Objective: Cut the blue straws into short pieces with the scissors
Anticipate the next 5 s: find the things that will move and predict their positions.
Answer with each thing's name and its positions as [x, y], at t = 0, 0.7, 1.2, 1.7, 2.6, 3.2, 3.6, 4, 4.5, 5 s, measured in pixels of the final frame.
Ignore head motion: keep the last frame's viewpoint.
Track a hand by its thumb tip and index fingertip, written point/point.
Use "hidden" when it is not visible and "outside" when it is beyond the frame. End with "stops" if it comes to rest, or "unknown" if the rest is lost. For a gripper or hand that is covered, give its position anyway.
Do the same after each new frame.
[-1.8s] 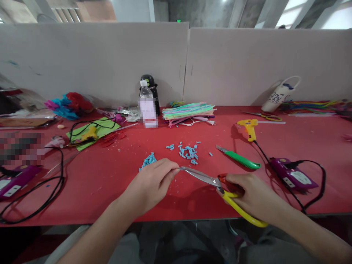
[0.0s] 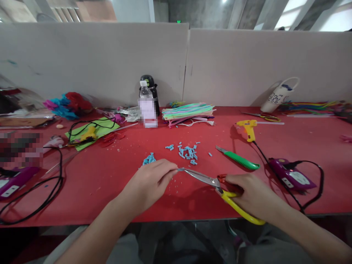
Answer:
short blue straw piece: [180, 169] [180, 170] [180, 169] [180, 169] [180, 169] [178, 168] [179, 170] [180, 169] [180, 170] [167, 169]
left hand: [173, 172]/[177, 172] [173, 172]/[176, 173] [173, 172]/[177, 172] [173, 173]/[177, 174] [173, 173]/[176, 175] [173, 168]/[168, 180] [173, 171]/[170, 180] [174, 170]/[171, 180] [173, 170]/[172, 179] [163, 167]/[165, 173]
right hand: [231, 194]/[237, 194] [231, 195]/[236, 195] [224, 193]/[235, 193] [231, 194]/[236, 194] [226, 193]/[235, 192] [227, 193]/[236, 193] [230, 194]/[235, 194] [231, 194]/[235, 194] [230, 195]/[235, 195] [226, 187]/[232, 190]

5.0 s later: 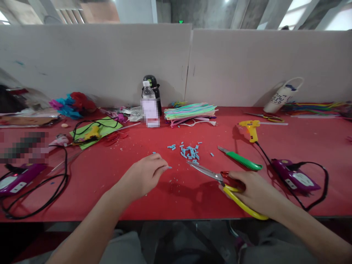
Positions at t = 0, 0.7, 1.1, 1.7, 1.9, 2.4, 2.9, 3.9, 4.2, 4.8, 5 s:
scissors with yellow and red handles: [223, 182] [219, 188] [217, 189] [218, 187] [221, 183] [221, 176] [224, 190] [222, 199] stops
short blue straw piece: [169, 147] hidden hidden hidden [172, 147] [174, 164] [185, 178] [183, 180] stops
left hand: [166, 166]/[167, 172] [168, 151]/[170, 152] [171, 148]/[170, 148] [170, 144]/[170, 146] [171, 147]/[171, 150] [172, 164]/[175, 163] [179, 177]/[177, 182] [175, 182]/[178, 185] stops
right hand: [228, 187]/[234, 190] [227, 192]/[229, 191] [225, 192]/[229, 191] [225, 189]/[228, 188] [227, 185]/[230, 185] [223, 183]/[232, 183] [223, 198]/[230, 190] [229, 206]/[235, 205] [223, 207]/[236, 207] [223, 204]/[231, 199] [222, 204]/[229, 197]

